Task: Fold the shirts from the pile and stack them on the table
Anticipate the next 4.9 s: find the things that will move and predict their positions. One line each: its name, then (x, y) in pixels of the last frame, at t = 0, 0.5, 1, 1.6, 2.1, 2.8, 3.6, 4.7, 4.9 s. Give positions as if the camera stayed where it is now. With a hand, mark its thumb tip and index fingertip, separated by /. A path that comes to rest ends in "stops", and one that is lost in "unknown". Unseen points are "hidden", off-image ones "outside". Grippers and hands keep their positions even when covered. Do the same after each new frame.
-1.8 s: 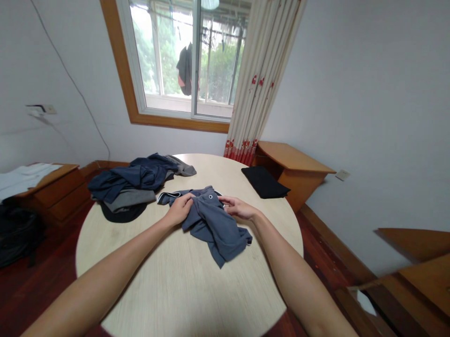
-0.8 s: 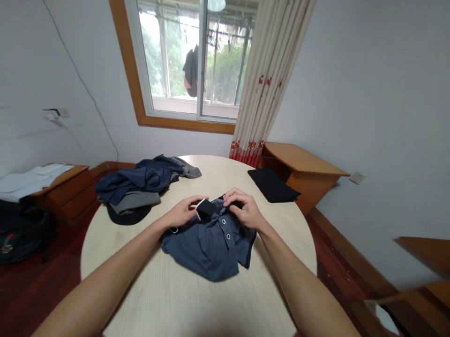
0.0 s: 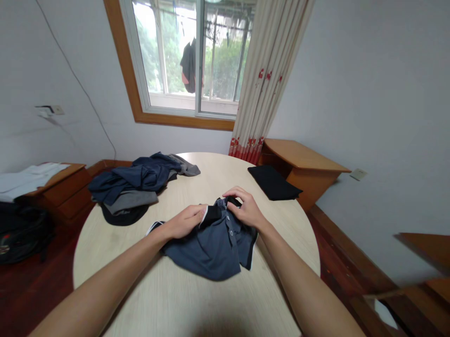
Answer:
grey-blue polo shirt with black collar: (210, 242) (209, 241) (208, 240) (210, 236) (209, 237) (210, 235) (209, 222) (223, 190) (221, 165)
left hand: (211, 210)/(209, 223) (212, 213)/(208, 215) (206, 210)/(200, 208) (196, 206)/(189, 203) (198, 200)/(191, 187) (202, 215)/(201, 205) (178, 204)/(177, 200) (132, 146)/(134, 149) unknown
right hand: (227, 202)/(223, 199) (226, 204)/(226, 202) (226, 206)/(228, 208) (243, 208)/(239, 203) (230, 198)/(230, 191) (244, 188)/(240, 187) (259, 195)/(251, 185) (330, 163)/(327, 167) (432, 91)/(416, 91)

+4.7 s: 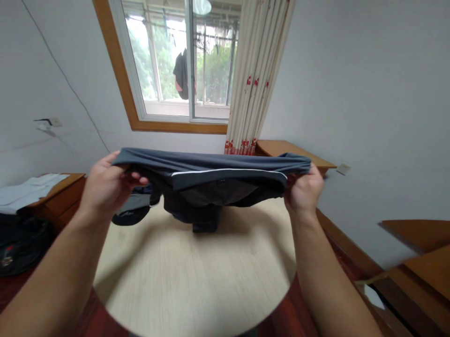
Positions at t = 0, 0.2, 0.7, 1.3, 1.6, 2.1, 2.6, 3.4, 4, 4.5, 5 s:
grey-blue polo shirt with black collar: (210, 185) (209, 167) (209, 202) (206, 199) (207, 212) (207, 219) (208, 221) (211, 233) (209, 224) stops
right hand: (292, 161)/(292, 164) (339, 111)/(335, 110) (225, 159)/(227, 155) (232, 208)/(233, 199) (239, 227)/(241, 213) (212, 211)/(213, 200) (235, 203)/(232, 201) (244, 182)/(245, 182) (239, 185)/(239, 183) (233, 189)/(242, 188) (238, 180)/(242, 181)

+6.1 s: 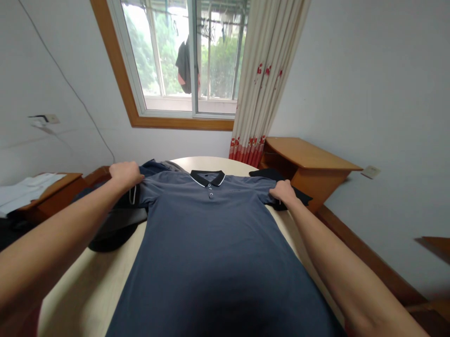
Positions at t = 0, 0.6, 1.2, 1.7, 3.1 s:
left hand: (149, 175)/(140, 173) (194, 188)/(189, 179) (203, 188)/(198, 179) (199, 216)/(195, 203) (201, 264)/(199, 240)
right hand: (272, 190)/(275, 186) (230, 183)/(235, 179) (222, 183)/(226, 178) (216, 207)/(219, 197) (228, 230)/(228, 216)

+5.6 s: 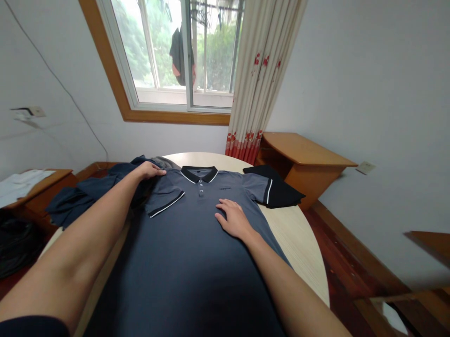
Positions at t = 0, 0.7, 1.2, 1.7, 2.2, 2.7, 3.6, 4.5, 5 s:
grey-blue polo shirt with black collar: hidden (200, 238) (196, 262) (196, 262) (198, 249) (203, 243) (208, 241) (208, 240) (204, 241)
right hand: (216, 215)/(215, 207) (216, 215)/(215, 207) (219, 216)/(217, 208) (220, 218)/(218, 211) (202, 213)/(201, 202) (202, 214)/(202, 203) (263, 186)/(264, 187) (234, 190)/(237, 186) (230, 185)/(235, 179)

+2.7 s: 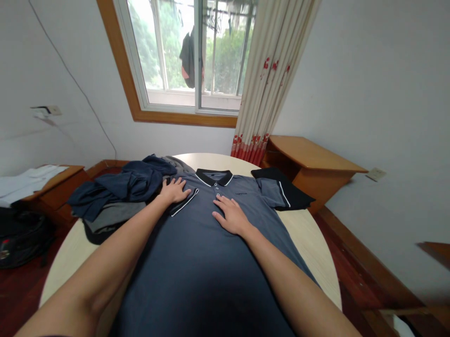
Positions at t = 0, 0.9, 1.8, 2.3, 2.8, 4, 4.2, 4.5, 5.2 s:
left hand: (191, 188)/(186, 181) (193, 190)/(188, 183) (193, 190)/(190, 185) (194, 191)/(189, 184) (189, 186)/(185, 178) (182, 221)/(182, 206) (168, 231)/(167, 215) (154, 247)/(152, 230) (168, 296)/(171, 264)
right hand: (213, 213)/(212, 202) (272, 188)/(273, 189) (243, 191)/(245, 188) (239, 186)/(243, 180) (234, 188)/(238, 181) (228, 212)/(231, 202) (238, 219)/(240, 208) (225, 237)/(226, 223) (204, 249)/(201, 244)

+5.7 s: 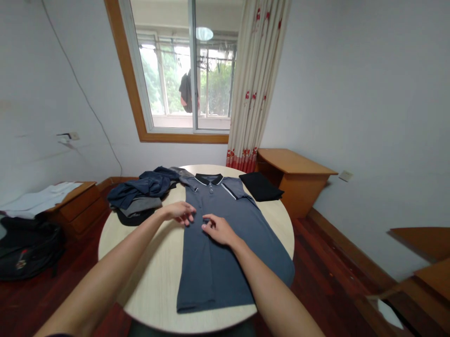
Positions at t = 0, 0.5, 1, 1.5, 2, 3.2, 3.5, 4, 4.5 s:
grey-blue polo shirt with black collar: (224, 232) (223, 228) (222, 224) (221, 221) (218, 209) stops
right hand: (203, 226)/(201, 219) (206, 232)/(199, 225) (213, 231)/(205, 230) (204, 226)/(205, 218) (202, 218)/(203, 208) (209, 221)/(207, 216) (207, 246)/(201, 238) (211, 264)/(205, 255) (209, 264)/(207, 261)

